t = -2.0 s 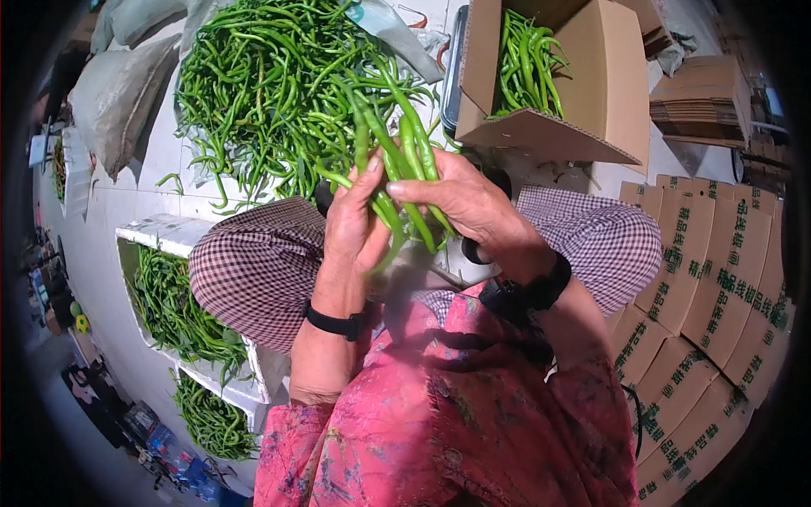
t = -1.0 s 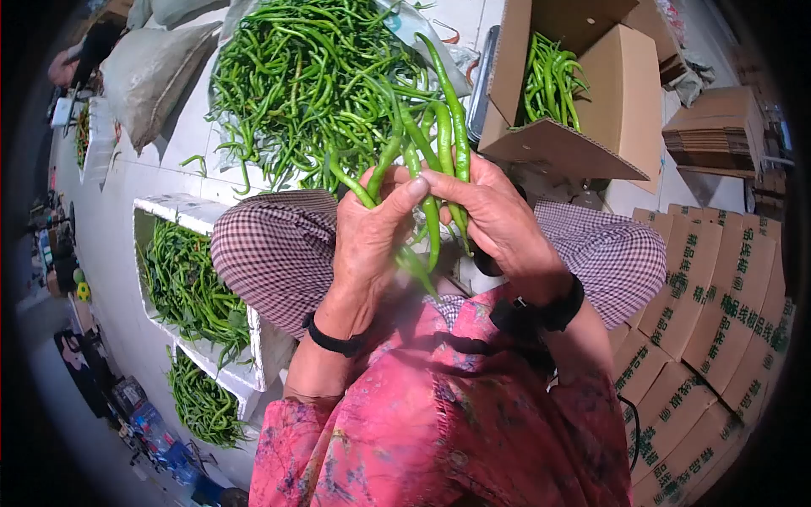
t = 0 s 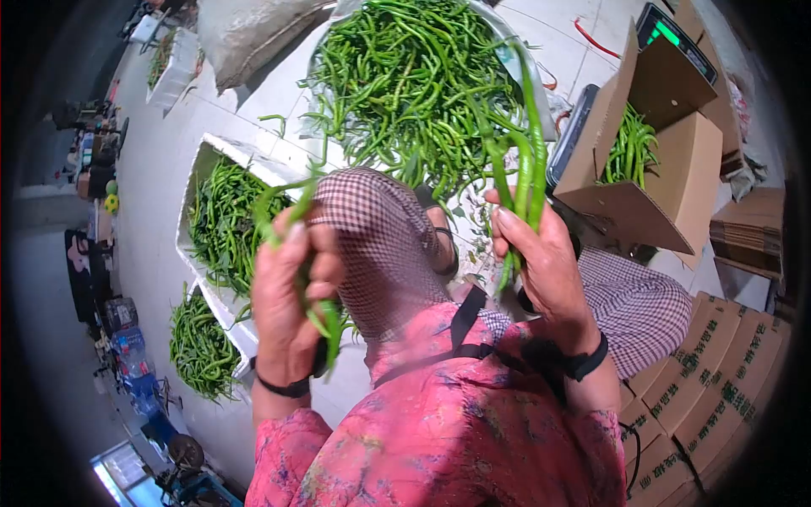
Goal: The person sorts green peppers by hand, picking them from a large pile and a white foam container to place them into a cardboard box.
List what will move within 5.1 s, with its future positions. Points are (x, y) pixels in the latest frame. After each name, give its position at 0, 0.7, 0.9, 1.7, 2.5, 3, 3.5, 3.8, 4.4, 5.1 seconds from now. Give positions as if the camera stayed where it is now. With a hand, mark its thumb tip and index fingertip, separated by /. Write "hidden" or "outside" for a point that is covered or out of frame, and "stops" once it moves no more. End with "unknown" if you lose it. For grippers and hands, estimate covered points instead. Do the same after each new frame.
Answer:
small bunch of green peppers: (523, 184) (560, 197) (669, 162) hidden hidden hidden hidden hidden hidden hidden
hooked green pepper: hidden hidden hidden (367, 180) (355, 180) (227, 211) hidden hidden hidden hidden
large bunch of green peppers: hidden hidden hidden hidden hidden hidden (439, 151) (449, 149) (460, 143) (460, 139)
left hand: (294, 227)/(314, 203) (506, 281)/(512, 224) (336, 221)/(344, 212) (371, 194)/(373, 198) (354, 188)/(382, 180) (326, 238)/(343, 229) (416, 140)/(410, 140) (437, 133)/(413, 140) (456, 142)/(452, 138) (458, 126)/(453, 124)
right hand: (504, 213)/(488, 196) (543, 221)/(542, 202) (654, 187)/(653, 165) (626, 189)/(619, 177) (501, 192)/(495, 188) (510, 201)/(506, 199) (486, 168)/(484, 172) (462, 132)/(464, 133) (472, 160)/(477, 155) (474, 137)/(484, 129)

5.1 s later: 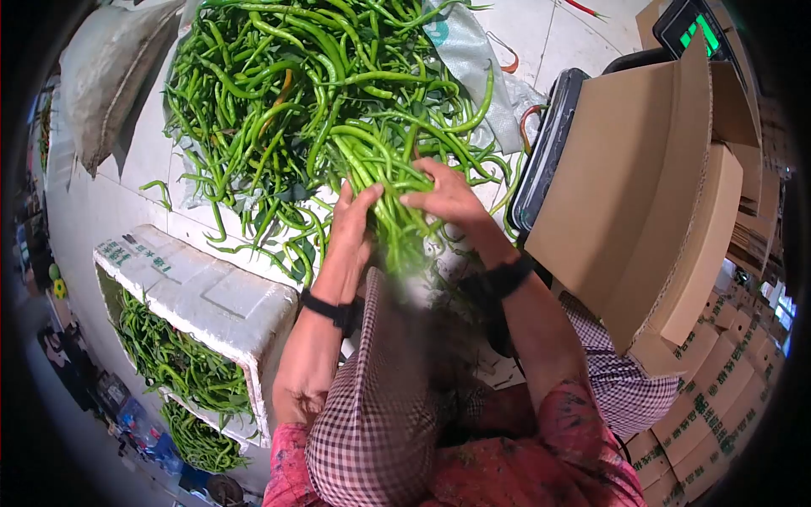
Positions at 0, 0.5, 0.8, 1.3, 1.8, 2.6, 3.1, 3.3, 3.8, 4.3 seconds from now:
large bunch of green peppers: (387, 196) (387, 212) (373, 194) (337, 182) (235, 254) outside (459, 487) (452, 480) (444, 481) (451, 457)
pair of long green peppers: hidden hidden hidden hidden hidden hidden (570, 441) (564, 431) (533, 455) (509, 436)
ring-curled green pepper: hidden hidden hidden hidden (306, 172) (387, 365) (406, 338) (397, 342) (413, 338) (459, 319)
left hand: (380, 187)/(371, 170) (373, 207)/(369, 189) (390, 206)/(366, 184) (372, 206)/(341, 168) (188, 281)/(181, 197) unknown
right hand: (408, 194)/(419, 167) (405, 224)/(418, 175) (395, 248)/(396, 195) (376, 262)/(378, 191) (433, 319)/(432, 268) (501, 484)/(490, 447) (567, 459)/(550, 434) (569, 465)/(558, 444) (550, 489)/(536, 449) (479, 487)/(483, 444)

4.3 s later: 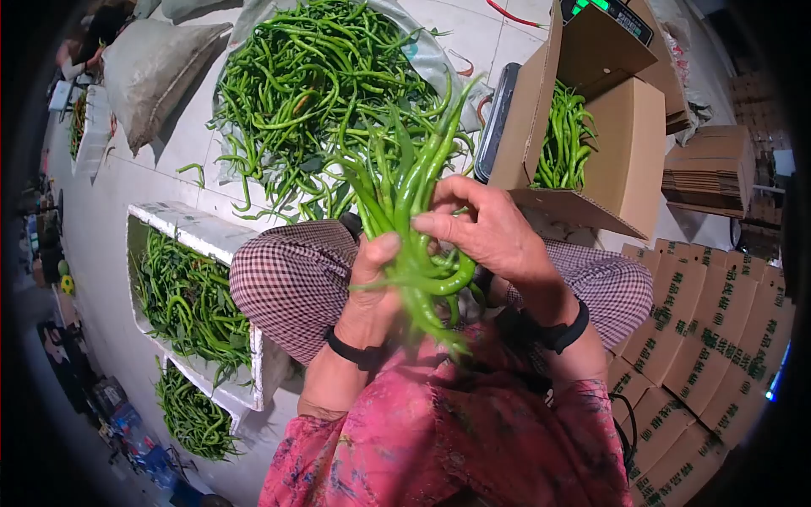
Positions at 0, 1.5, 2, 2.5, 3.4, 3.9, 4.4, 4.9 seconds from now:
large bunch of green peppers: (405, 241) (358, 243) (378, 243) (382, 242) (380, 218) (370, 230) (374, 247) (394, 242)
pair of long green peppers: (431, 171) (598, 178) (712, 189) (581, 125) hidden hidden hidden hidden
ring-curled green pepper: (444, 273) hidden (455, 187) (455, 187) (455, 187) (445, 182) (536, 218) (632, 182)
left hand: (388, 240)/(411, 203) (343, 246)/(365, 182) (353, 247)/(380, 181) (362, 237)/(387, 176) (376, 229)/(381, 181) (362, 232)/(371, 179) (357, 245)/(377, 185) (378, 240)/(393, 184)
right hand: (419, 221)/(427, 218) (627, 173)/(586, 151) (730, 149)/(710, 120) (562, 220)/(541, 213) (455, 182)/(459, 185) (464, 181)/(467, 177) (575, 204)/(562, 190) (661, 191)/(666, 178)

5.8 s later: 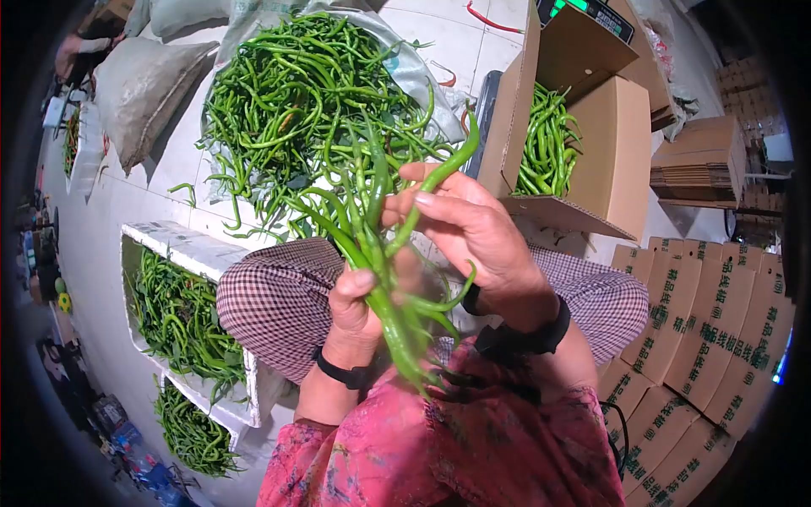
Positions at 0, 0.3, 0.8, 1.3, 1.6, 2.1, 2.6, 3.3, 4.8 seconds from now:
large bunch of green peppers: (376, 264) (394, 267) (391, 260) (394, 259) (393, 254) (389, 246) (388, 243) (395, 228) (379, 246)
handful of long green peppers: (433, 181) (464, 166) (498, 141) (429, 226) (435, 222) (443, 211) (445, 220) (443, 230) (445, 250)
left hand: (363, 277)/(389, 219) (384, 261)/(402, 223) (377, 244)/(391, 212) (399, 241)/(400, 218) (398, 238)/(401, 217) (400, 235)/(398, 213) (378, 224)/(387, 208) (407, 236)/(407, 215) (359, 217)/(376, 213)
right hand: (426, 188)/(403, 173) (460, 157)/(427, 162) (455, 170)/(455, 167) (421, 270)/(413, 263) (423, 258)/(420, 246) (420, 218)/(404, 214) (416, 241)/(413, 228) (430, 244)/(410, 222) (440, 271)/(415, 243)

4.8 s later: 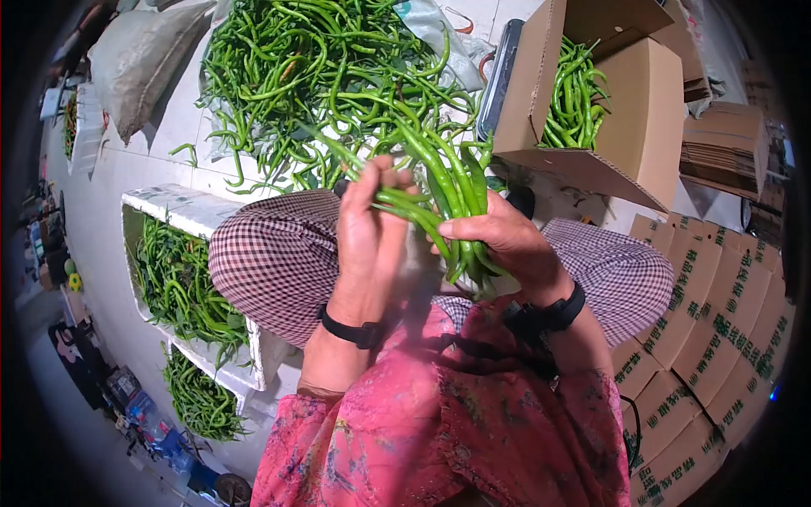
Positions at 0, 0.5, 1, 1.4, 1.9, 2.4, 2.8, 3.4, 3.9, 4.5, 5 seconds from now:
large bunch of green peppers: (387, 196) (347, 189) (375, 173) (380, 181) (288, 176) (466, 217) (409, 198) (411, 199) (440, 188) (440, 238) (467, 244)
handful of long green peppers: (463, 203) (485, 220) (521, 232) (479, 229) (495, 234) (511, 214) (490, 227) (529, 227) (611, 124) hidden hidden
left hand: (363, 164)/(383, 159) (324, 168)/(346, 147) (375, 179)/(382, 158) (394, 178)/(394, 171) (311, 164)/(305, 156) (489, 261)/(475, 219) (423, 188)/(423, 179) (419, 201)/(433, 179) (472, 207)/(471, 194) (434, 214)/(459, 165) (478, 240)/(480, 176)
right hand: (456, 227)/(428, 195) (479, 257)/(456, 223) (513, 256)/(487, 219) (470, 236)/(436, 215) (491, 232)/(460, 203) (504, 214)/(487, 183) (464, 260)/(466, 218) (515, 250)/(500, 217) (453, 259)/(483, 193) (494, 252)/(447, 225) (486, 282)/(458, 234)

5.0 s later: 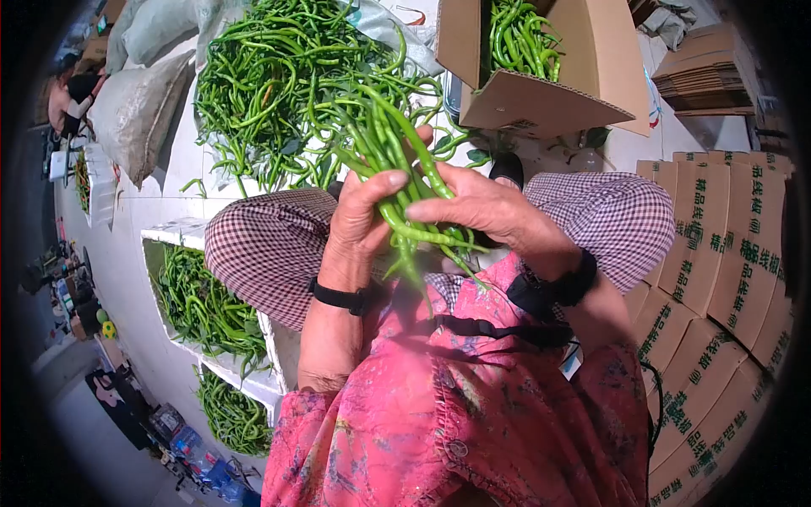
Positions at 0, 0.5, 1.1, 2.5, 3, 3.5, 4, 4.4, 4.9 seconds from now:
large bunch of green peppers: (399, 184) (391, 164) (379, 168) (338, 199) (328, 212) (366, 194) (381, 176) (395, 173) (403, 152)
several long green peppers: hidden (425, 149) (437, 143) (493, 145) (477, 161) (414, 148) hidden hidden hidden
green pepper with bent tip: hidden hidden hidden hidden hidden hidden (360, 160) (372, 170) (285, 188)
left hand: (404, 176)/(409, 126) (396, 164)/(389, 131) (381, 159)/(383, 139) (294, 157)/(307, 141) (285, 157)/(305, 136) (337, 149)/(355, 135) (328, 142)/(366, 127) (338, 138)/(358, 132) (284, 178)/(292, 169)
right hand: (413, 210)/(394, 180) (404, 200)/(397, 168) (418, 180)/(406, 148) (490, 153)/(465, 146) (470, 175)/(437, 161) (382, 178)/(370, 155) (372, 209)/(358, 182) (376, 201)/(360, 164) (393, 158)/(379, 139)

